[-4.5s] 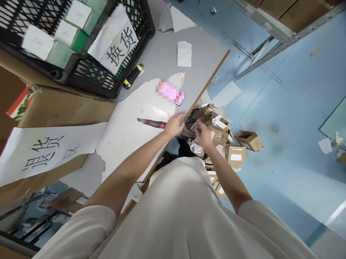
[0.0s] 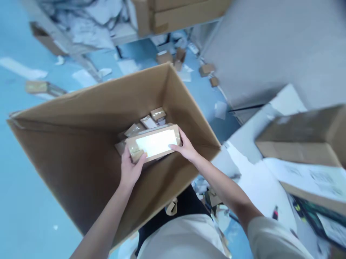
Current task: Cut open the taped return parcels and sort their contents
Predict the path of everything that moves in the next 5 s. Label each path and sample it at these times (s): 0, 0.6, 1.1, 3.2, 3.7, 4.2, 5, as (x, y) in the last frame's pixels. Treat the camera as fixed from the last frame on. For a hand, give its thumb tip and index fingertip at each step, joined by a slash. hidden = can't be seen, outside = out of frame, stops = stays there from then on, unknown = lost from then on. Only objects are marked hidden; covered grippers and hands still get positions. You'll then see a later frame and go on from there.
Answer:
taped cardboard parcel with wide white label: (154, 143) (270, 174) (247, 157) hidden hidden hidden (257, 159)
taped cardboard parcel with white label and strip: hidden hidden hidden (158, 142) (158, 147) (155, 147) outside
left hand: (149, 159)/(136, 145) (276, 200)/(253, 170) unknown
right hand: (171, 148)/(176, 127) (297, 178)/(284, 162) (265, 159)/(264, 148) (163, 150)/(164, 148) (161, 143)/(162, 136) (162, 143)/(166, 141) outside

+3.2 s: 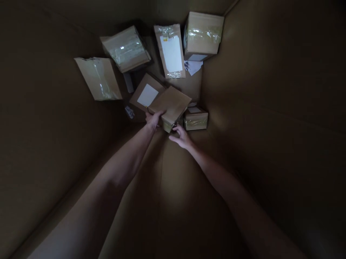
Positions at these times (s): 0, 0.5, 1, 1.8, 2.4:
taped cardboard parcel with white label and strip: (170, 107) (166, 114) (157, 131) hidden outside
right hand: (171, 129)/(173, 124) (174, 112)/(183, 98) (178, 134)/(188, 131) unknown

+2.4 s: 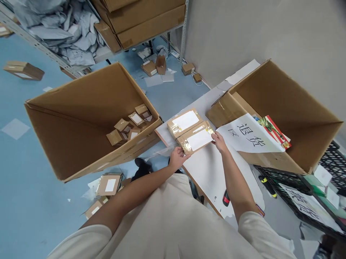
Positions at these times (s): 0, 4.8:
left hand: (192, 158)/(183, 150) (215, 175)/(214, 160)

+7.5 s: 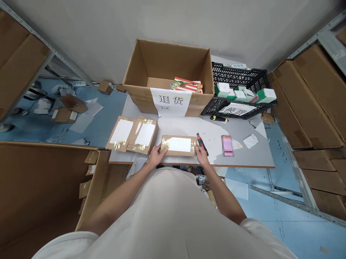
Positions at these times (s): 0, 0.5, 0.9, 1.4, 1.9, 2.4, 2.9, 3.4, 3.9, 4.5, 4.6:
red and black utility knife: (202, 145) (202, 145) (202, 145) (202, 145) (202, 145) (202, 145) (202, 145) (200, 142) (200, 131) (176, 142) (176, 143)
left hand: (167, 149)/(164, 145) (168, 158)/(162, 144) (165, 150)/(162, 145) (167, 151)/(164, 145) (163, 162)/(165, 152) (167, 155)/(165, 149) (167, 149)/(165, 145) (173, 153)/(173, 145) (174, 153)/(178, 150) stops
right hand: (196, 146)/(193, 144) (195, 152)/(194, 144) (194, 150)/(194, 146) (196, 148)/(195, 147) (195, 160)/(194, 150) (196, 155)/(194, 150) (197, 148)/(195, 146) (199, 150)/(204, 143) (201, 139)/(200, 128) (186, 145)/(173, 141) (186, 146)/(173, 142)

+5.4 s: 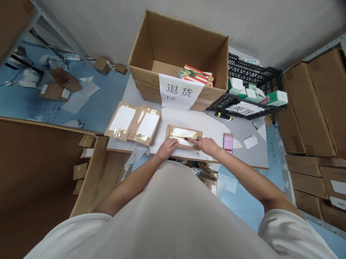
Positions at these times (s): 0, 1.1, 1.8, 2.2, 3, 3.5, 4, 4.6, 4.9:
red and black utility knife: (193, 140) (213, 148) (214, 156) (211, 147) (218, 160) (197, 142) (199, 151) (210, 143) (210, 142)
left hand: (177, 146)/(181, 144) (184, 149)/(184, 126) (184, 147)/(184, 127) (184, 147)/(184, 126) (185, 146)/(182, 125) (175, 145)/(176, 134) (177, 143)/(174, 124) (175, 139)/(168, 134) (177, 145)/(177, 126)
right hand: (203, 144)/(189, 138) (212, 152)/(211, 144) (216, 161)/(212, 152) (211, 152)/(211, 144) (216, 166)/(220, 157) (196, 144)/(196, 142) (197, 154)/(197, 152) (209, 145)/(208, 145) (209, 146)/(208, 144)

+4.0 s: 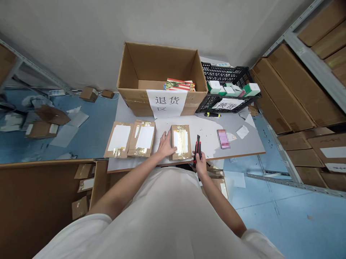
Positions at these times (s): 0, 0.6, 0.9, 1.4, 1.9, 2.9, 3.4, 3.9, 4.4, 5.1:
red and black utility knife: (197, 149) (205, 140) (205, 139) (204, 145) (208, 149) (202, 145) (200, 141) (203, 151) (206, 139) (183, 139)
left hand: (176, 148)/(169, 131) (173, 145)/(166, 141) (176, 149)/(173, 132) (180, 153)/(178, 133) (180, 152)/(179, 133) (170, 152)/(164, 143) (168, 150)/(166, 146) (168, 163)/(166, 154) (170, 152)/(167, 147) (174, 151)/(179, 147)
right hand: (196, 153)/(196, 152) (205, 142)/(204, 142) (205, 143)/(204, 141) (205, 148)/(205, 141) (210, 155)/(208, 147) (200, 148)/(201, 148) (199, 144)/(199, 143) (201, 154)/(202, 153) (204, 144)/(204, 142) (187, 143)/(183, 137)

